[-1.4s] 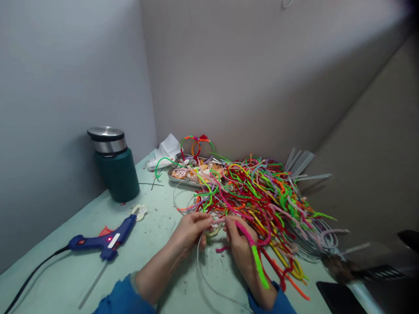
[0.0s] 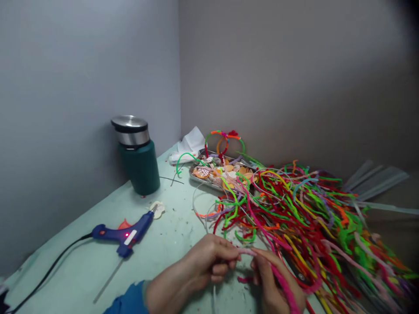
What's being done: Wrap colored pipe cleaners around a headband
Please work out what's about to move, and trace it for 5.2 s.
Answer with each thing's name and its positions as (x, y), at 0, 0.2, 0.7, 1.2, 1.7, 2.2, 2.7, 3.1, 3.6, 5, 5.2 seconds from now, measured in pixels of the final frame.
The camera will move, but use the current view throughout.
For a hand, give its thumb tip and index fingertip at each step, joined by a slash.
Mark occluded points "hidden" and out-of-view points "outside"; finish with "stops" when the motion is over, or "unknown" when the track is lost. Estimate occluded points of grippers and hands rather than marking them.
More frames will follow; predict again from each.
headband partly wrapped in pink and lime pipe cleaners: (244, 251) (244, 252) (243, 258) (246, 262) (240, 246) (247, 249) (244, 250) (235, 243) (236, 249) (235, 258) (235, 259)
left hand: (243, 256)/(239, 262) (242, 252)/(235, 267) (237, 260)/(233, 274) (238, 260)/(235, 275) (233, 251)/(235, 263) (237, 251)/(241, 265) (237, 251)/(240, 265) (227, 242)/(228, 253) (237, 250)/(227, 255) (234, 259)/(227, 258) (233, 254)/(231, 263)
right hand: (258, 256)/(252, 253) (256, 257)/(250, 252) (255, 263)/(248, 261) (255, 263)/(249, 262) (256, 249)/(253, 240) (266, 257)/(263, 259) (265, 259)/(261, 256) (275, 251)/(256, 243) (258, 256)/(244, 248) (258, 239)/(251, 233) (256, 252)/(245, 246)

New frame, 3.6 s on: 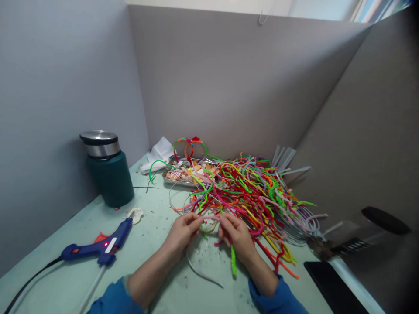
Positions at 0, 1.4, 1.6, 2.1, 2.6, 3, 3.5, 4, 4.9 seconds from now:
headband partly wrapped in pink and lime pipe cleaners: (207, 218) (207, 225) (207, 224) (212, 230) (212, 236) (210, 225) (208, 220) (206, 220) (207, 226)
green pipe cleaner: hidden (203, 195) (206, 192) (207, 199) (202, 191) (173, 208) (173, 209) (169, 223) (187, 200)
left hand: (207, 217)/(202, 226) (206, 225)/(202, 228) (205, 221)/(204, 229) (214, 234)/(214, 234) (215, 230)/(211, 245) (209, 223)/(208, 231) (207, 221)/(206, 228) (205, 217)/(205, 225) (208, 221)/(204, 231)
right hand: (221, 216)/(213, 217) (217, 202)/(214, 201) (220, 214)/(213, 214) (218, 216)/(211, 216) (218, 217)/(212, 212) (212, 217)/(212, 226) (203, 228)/(198, 233) (203, 226)/(200, 230) (203, 235)/(207, 235)

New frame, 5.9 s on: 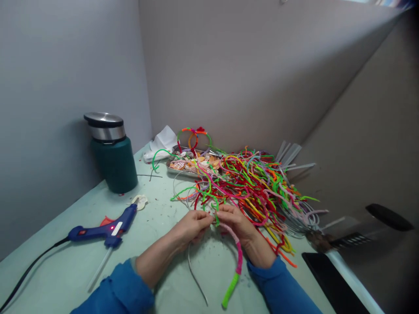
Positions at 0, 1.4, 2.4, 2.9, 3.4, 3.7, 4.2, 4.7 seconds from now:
headband partly wrapped in pink and lime pipe cleaners: (217, 223) (219, 221) (213, 205) (205, 197) (207, 200) (207, 202) stops
green pipe cleaner: (196, 188) (210, 193) (228, 201) (222, 207) (228, 204) (219, 206) (218, 209) (218, 219)
left hand: (219, 217)/(206, 226) (217, 223)/(217, 225) (209, 208)/(209, 211) (204, 203)/(203, 206) (206, 205)/(206, 207) (206, 205)/(206, 207) (207, 206)/(207, 209) (202, 210)/(210, 205)
right hand: (216, 214)/(218, 216) (218, 210)/(218, 210) (224, 202)/(218, 201) (215, 210)/(213, 206) (218, 208)/(215, 206) (215, 210)/(214, 207) (213, 213)/(210, 210) (208, 219)/(205, 211)

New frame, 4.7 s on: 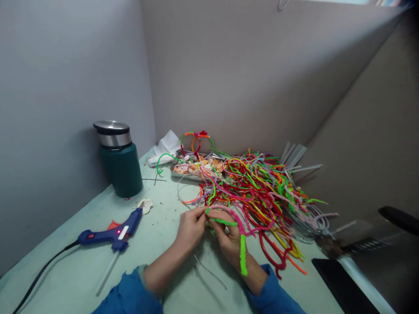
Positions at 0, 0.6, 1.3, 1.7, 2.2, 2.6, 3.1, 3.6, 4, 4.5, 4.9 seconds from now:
headband partly wrapped in pink and lime pipe cleaners: (211, 208) (207, 201) (212, 209) (212, 209) (212, 210) (214, 212) (216, 218) (218, 217) (218, 214) (217, 212) (215, 216)
green pipe cleaner: (223, 222) (187, 207) (167, 205) (169, 198) (169, 198) (177, 190) (179, 196) (189, 193) (191, 199) (192, 196) (194, 187)
left hand: (207, 214)/(215, 209) (203, 202)/(205, 215) (209, 204)/(207, 227) (211, 206)/(207, 222) (212, 206)/(208, 218) (214, 208)/(213, 225) (216, 210)/(211, 222) (218, 214)/(215, 214) (218, 217)/(218, 216) (214, 212)/(212, 217) (214, 217)/(212, 224)
right hand: (213, 223)/(210, 215) (207, 231)/(200, 221) (213, 217)/(210, 214) (212, 216)/(209, 215) (212, 216)/(209, 215) (215, 217)/(213, 216) (216, 221)/(211, 215) (218, 217)/(215, 219) (217, 216)/(213, 218) (227, 207)/(223, 210) (218, 216)/(217, 216)

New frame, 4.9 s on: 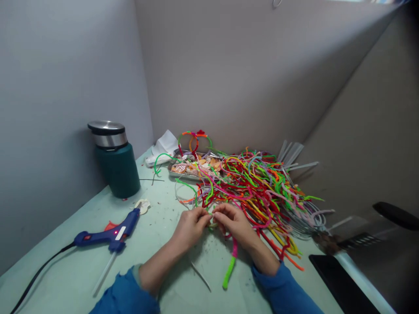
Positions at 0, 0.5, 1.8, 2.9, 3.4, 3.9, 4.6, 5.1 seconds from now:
headband partly wrapped in pink and lime pipe cleaners: (212, 215) (213, 215) (211, 213) (206, 202) (212, 214) (212, 211) (210, 216) (210, 218)
green pipe cleaner: (191, 187) (193, 194) (206, 223) (206, 224) (199, 232) (204, 219) (205, 220) (203, 230)
left hand: (211, 216)/(210, 223) (215, 212)/(212, 226) (212, 212)/(212, 225) (206, 201)/(206, 209) (215, 213)/(211, 224) (205, 223)/(210, 223) (205, 219)/(208, 220) (207, 218)/(205, 219)
right hand: (215, 214)/(214, 215) (217, 214)/(215, 216) (213, 216)/(210, 214) (208, 217)/(204, 207) (217, 211)/(213, 210) (215, 212)/(210, 213) (214, 217)/(209, 217) (214, 219)/(211, 220)

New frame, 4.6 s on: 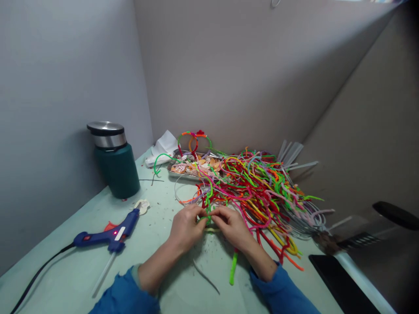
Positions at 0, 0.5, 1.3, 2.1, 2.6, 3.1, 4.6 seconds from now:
green pipe cleaner: (204, 220) (203, 230) (209, 212) (196, 198) (186, 196) (184, 200) (168, 230)
left hand: (205, 219)/(207, 220) (206, 218)/(204, 219) (214, 218)/(210, 226) (195, 202)/(208, 196) (187, 195)/(200, 190) (205, 218)/(219, 218) (211, 214)/(209, 218)
right hand: (214, 217)/(209, 217) (213, 219)/(210, 220) (217, 216)/(215, 218) (219, 218)/(217, 221) (221, 220)/(219, 223) (215, 221)/(218, 223) (213, 212)/(213, 218)

